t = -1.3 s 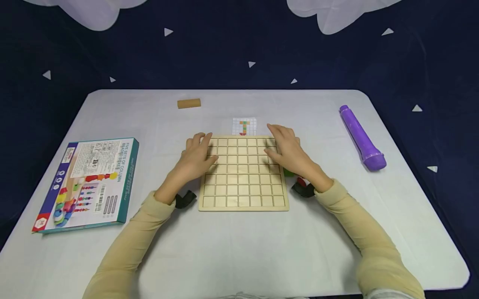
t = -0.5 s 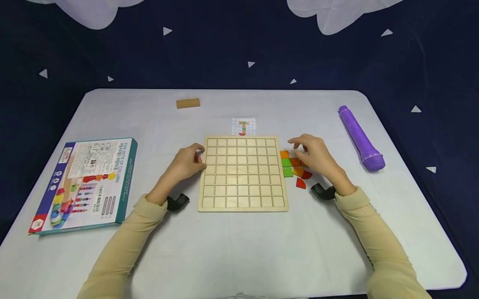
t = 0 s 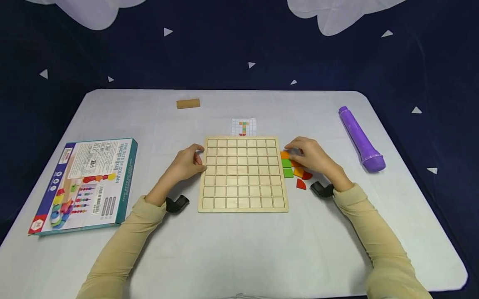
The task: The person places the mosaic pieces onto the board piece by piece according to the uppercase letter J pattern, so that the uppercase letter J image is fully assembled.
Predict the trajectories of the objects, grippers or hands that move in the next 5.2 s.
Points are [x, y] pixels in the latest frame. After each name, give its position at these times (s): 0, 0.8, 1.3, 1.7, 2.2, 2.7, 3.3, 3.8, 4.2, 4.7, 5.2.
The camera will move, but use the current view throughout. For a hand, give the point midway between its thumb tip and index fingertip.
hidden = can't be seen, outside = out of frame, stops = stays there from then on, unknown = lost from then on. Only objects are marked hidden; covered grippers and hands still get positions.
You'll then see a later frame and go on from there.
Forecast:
orange square tile: [284, 155] [285, 153] [280, 150] [268, 148] [250, 153] [239, 153] [233, 152] stops
right hand: [288, 152] [288, 154] [281, 151] [269, 149] [251, 154] [241, 154] [235, 153] [231, 153] [239, 153] [259, 154] [276, 159]

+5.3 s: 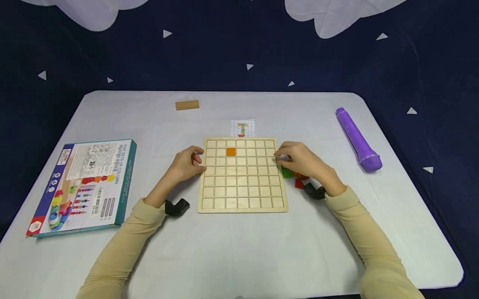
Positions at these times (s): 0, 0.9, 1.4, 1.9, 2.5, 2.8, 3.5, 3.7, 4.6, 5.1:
green square tile: hidden [285, 164] [287, 162] [282, 156] [263, 150] [256, 151] [247, 151] stops
right hand: [277, 159] [285, 163] [289, 163] [284, 157] [264, 150] [257, 151] [248, 153] [247, 153] [248, 151] [266, 151]

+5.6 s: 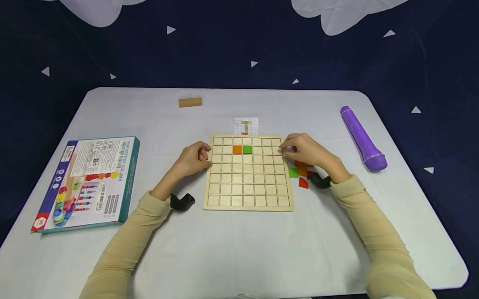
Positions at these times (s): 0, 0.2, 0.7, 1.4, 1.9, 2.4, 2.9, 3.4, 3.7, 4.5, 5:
orange square tile: [299, 164] [299, 164] [299, 164] [299, 163] [300, 160] [290, 154] [274, 150] [262, 149] [259, 151] stops
right hand: [282, 152] [287, 153] [297, 157] [302, 162] [302, 162] [291, 154] [275, 151] [264, 150] [260, 150] stops

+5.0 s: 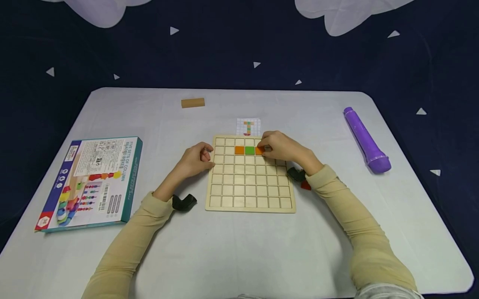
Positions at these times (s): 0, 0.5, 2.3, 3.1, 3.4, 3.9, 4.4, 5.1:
orange square tile: hidden hidden [312, 164] [312, 163] [309, 161] [297, 156] [280, 153] [259, 156]
right hand: [260, 151] [264, 149] [313, 159] [313, 164] [311, 163] [298, 157] [280, 155] [259, 157]

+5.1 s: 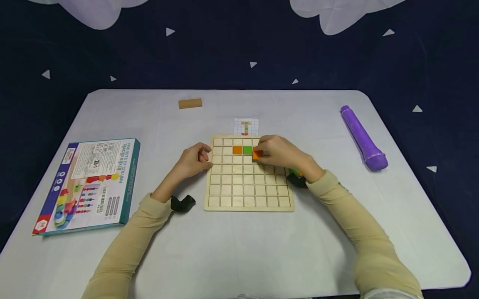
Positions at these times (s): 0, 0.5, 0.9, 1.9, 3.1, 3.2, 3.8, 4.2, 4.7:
orange square tile: [257, 155] [250, 159] stops
right hand: [257, 157] [251, 161] [249, 162] [247, 159] [289, 160] [291, 161] [297, 168] [296, 172] [295, 173]

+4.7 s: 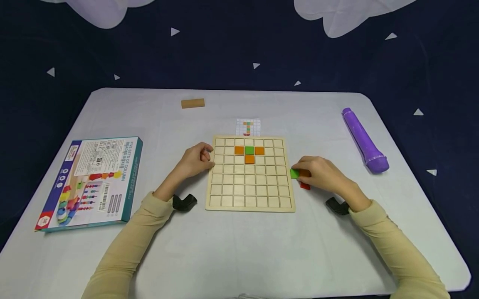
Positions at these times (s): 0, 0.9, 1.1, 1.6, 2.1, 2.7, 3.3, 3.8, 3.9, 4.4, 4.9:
green square tile: [295, 174] [289, 169] [285, 168] [273, 168] [261, 168] [253, 169] stops
right hand: [296, 174] [291, 170] [287, 169] [274, 169] [262, 169] [254, 171] [252, 171] [251, 172] [251, 171] [259, 168] [275, 165]

